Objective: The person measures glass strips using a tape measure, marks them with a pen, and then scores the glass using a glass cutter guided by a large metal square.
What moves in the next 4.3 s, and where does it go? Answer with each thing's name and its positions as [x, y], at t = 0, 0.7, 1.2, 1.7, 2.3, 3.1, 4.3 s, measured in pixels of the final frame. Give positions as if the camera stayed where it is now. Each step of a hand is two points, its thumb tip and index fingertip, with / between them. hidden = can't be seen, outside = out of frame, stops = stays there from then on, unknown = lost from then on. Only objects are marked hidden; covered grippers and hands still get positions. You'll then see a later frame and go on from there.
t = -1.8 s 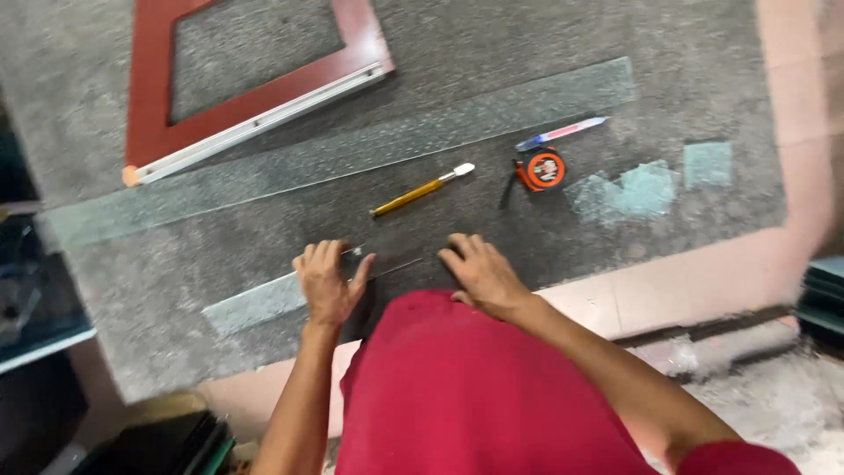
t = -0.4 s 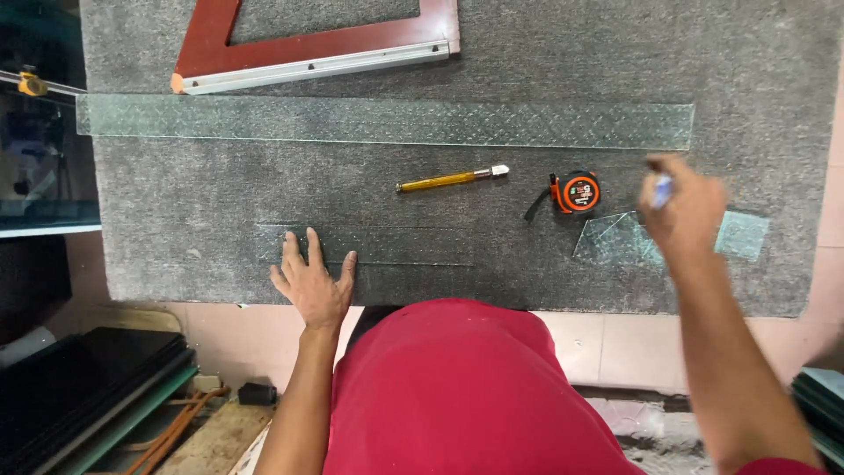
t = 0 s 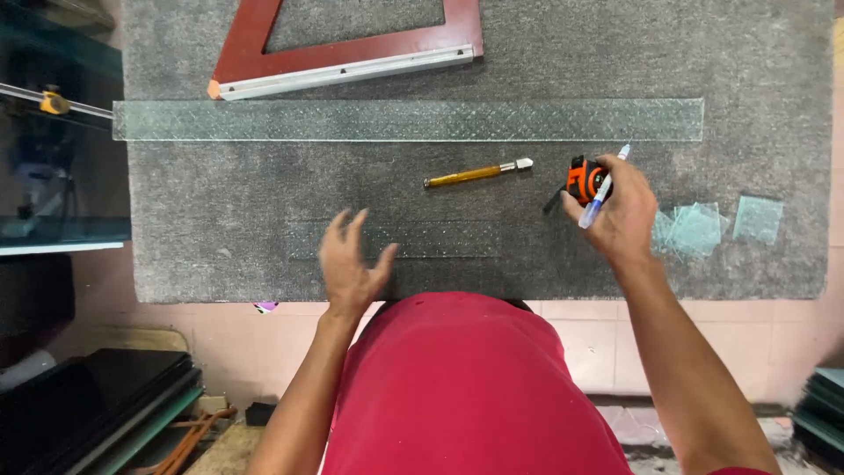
orange and black tape measure: [587, 181] [406, 307] [321, 263] [308, 237] [337, 234] stops
white and blue marker pen: [604, 187] [449, 322] [524, 289] [513, 245] [506, 240] [495, 277] [484, 276]
left hand: [399, 249]/[369, 210] [416, 322]/[417, 295] [345, 269]/[323, 266] [330, 244]/[311, 240] [359, 236]/[334, 227] stops
right hand: [564, 198]/[592, 164] [418, 317]/[428, 298] [497, 263]/[514, 264] [493, 238]/[509, 229] [488, 231]/[501, 223] [473, 249]/[472, 249] [460, 249]/[459, 249]

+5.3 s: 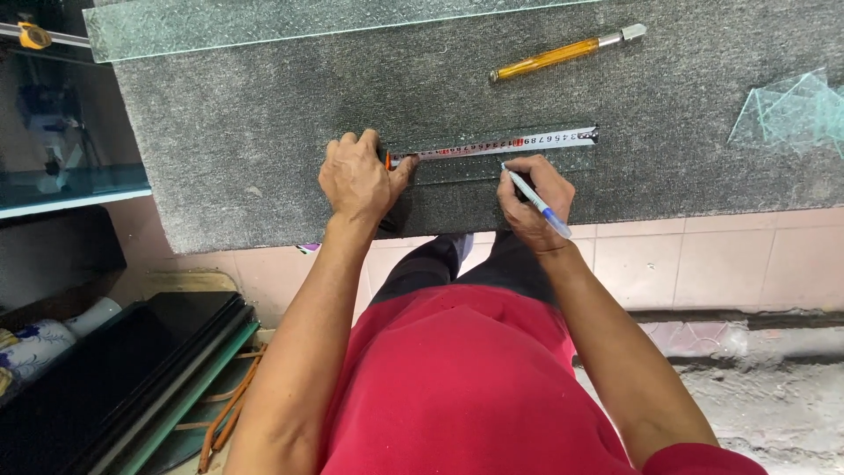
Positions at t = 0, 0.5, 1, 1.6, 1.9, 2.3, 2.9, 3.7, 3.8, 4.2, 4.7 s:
orange and black tape measure: [384, 160] [385, 162] [489, 85] [595, 87] [650, 88] [727, 90] stops
white and blue marker pen: [537, 201] [621, 237] [745, 65] [783, 36] stops
yellow-handled glass cutter: [566, 53] [566, 53] [566, 53] [566, 53] [571, 38] [685, 88] [607, 179] [571, 178] stops
large red metal square: outside outside outside outside outside outside [412, 22] [416, 20] [415, 18] [410, 9] [415, 21]
left hand: [411, 165]/[379, 149] [411, 164]/[379, 154] [542, 52]/[494, 106] outside outside [430, 82]/[390, 20] [410, 219]/[393, 167] [425, 214]/[403, 170] [426, 211]/[403, 167] [429, 208]/[406, 163] [433, 214]/[410, 169]
right hand: [506, 165]/[505, 167] [621, 184]/[606, 179] [747, 79]/[760, 60] [621, 56]/[621, 26] [597, 28]/[595, 29] [665, 152]/[704, 84] [579, 202]/[587, 202] [536, 193]/[534, 197] [537, 193]/[535, 196] [542, 188]/[539, 193] [546, 190]/[544, 195]

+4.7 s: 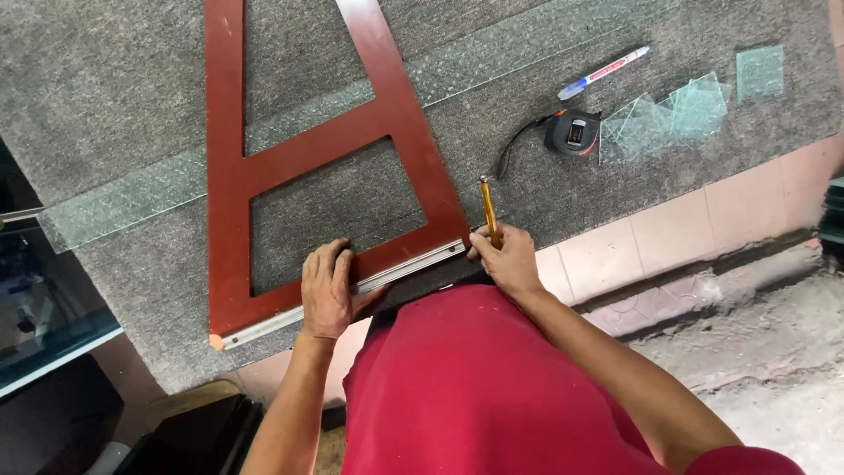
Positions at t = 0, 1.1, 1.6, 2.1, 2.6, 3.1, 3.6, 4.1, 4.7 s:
yellow-handled glass cutter: [491, 215] [547, 219] [525, 216] [499, 220] [487, 218] [510, 258] [507, 276] [484, 263] [460, 231]
large red metal square: [316, 146] [307, 134] [305, 135] [304, 134] [304, 133] [301, 138] [274, 161] stops
left hand: [386, 285]/[354, 254] [383, 270]/[347, 242] [385, 270]/[339, 231] [381, 268]/[341, 244] [382, 268]/[341, 243] [382, 275]/[340, 249] [350, 297]/[308, 271] [348, 286]/[308, 263] [351, 290]/[313, 267]
right hand: [473, 236]/[473, 240] [515, 209]/[514, 204] [497, 204]/[492, 203] [472, 205]/[471, 202] [465, 201]/[474, 205] [492, 244]/[496, 245] [497, 275]/[485, 276] [473, 266]/[463, 265] [432, 242]/[435, 246]

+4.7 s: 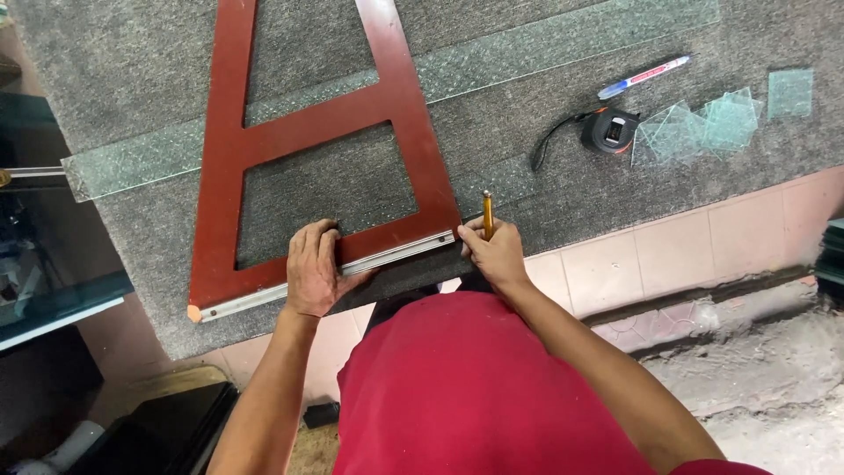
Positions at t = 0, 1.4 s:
yellow-handled glass cutter: [488, 219] [533, 242]
large red metal square: [314, 124] [291, 138]
left hand: [374, 267]/[339, 240] [381, 267]/[341, 220]
right hand: [459, 227]/[461, 233] [506, 228]/[499, 241]

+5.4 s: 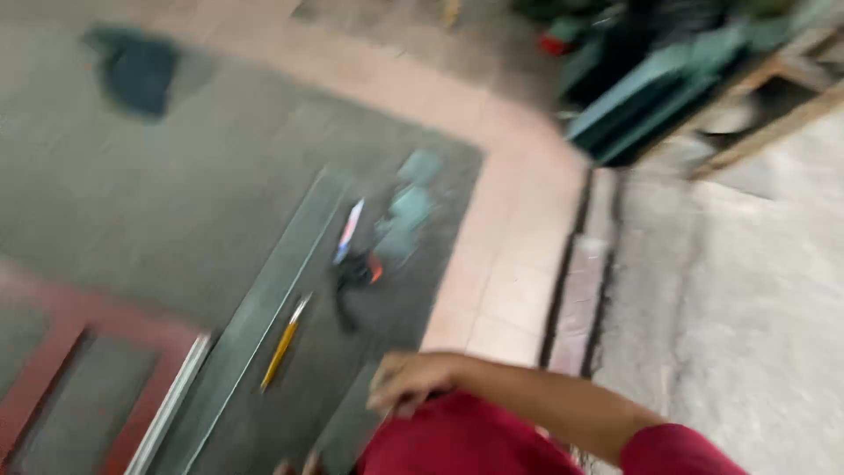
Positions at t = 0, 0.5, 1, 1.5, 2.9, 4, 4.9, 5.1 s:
short patterned glass strip: [346, 429] [319, 447] [324, 415] [313, 421] outside outside stops
orange and black tape measure: [357, 270] [357, 270] [357, 270] [357, 270] [357, 270] [325, 341] outside outside
white and blue marker pen: [348, 231] [348, 231] [348, 231] [348, 231] [348, 231] [325, 321] [357, 388] [338, 385]
right hand: [368, 405]/[392, 414] [360, 394]/[375, 398] [361, 343]/[373, 352] [376, 249]/[376, 265] [384, 260]/[388, 259] [321, 359]/[307, 332] [336, 420]/[342, 399] [319, 414]/[327, 390]

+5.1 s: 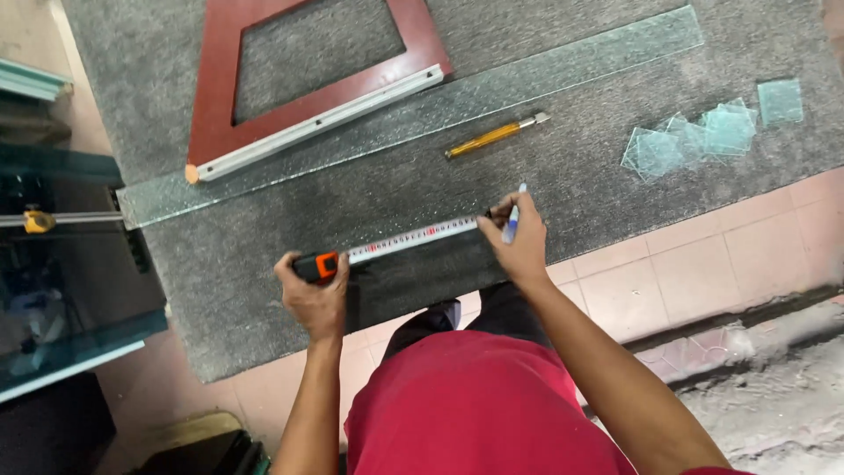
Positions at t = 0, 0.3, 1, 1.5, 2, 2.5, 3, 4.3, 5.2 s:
orange and black tape measure: [315, 267] [315, 253] [318, 253] [318, 253] [317, 252] [316, 252] [317, 253] [317, 253] [519, 217]
white and blue marker pen: [514, 215] [501, 199] [492, 240] [475, 248] [473, 246] [469, 253] [437, 258] [436, 263] [555, 209]
left hand: [343, 256]/[296, 255] [339, 244]/[296, 243] [347, 243]/[299, 242] [347, 241]/[299, 242] [347, 242]/[299, 242] [345, 242]/[299, 242] [345, 243]/[300, 242] [346, 244]/[301, 243] [536, 228]/[516, 197]
right hand: [479, 219]/[502, 209] [472, 208]/[491, 193] [480, 233]/[469, 219] [454, 229]/[449, 227] [450, 226]/[449, 226] [443, 232]/[441, 231] [411, 241]/[409, 241] [414, 242]/[411, 243] [536, 189]/[531, 179]

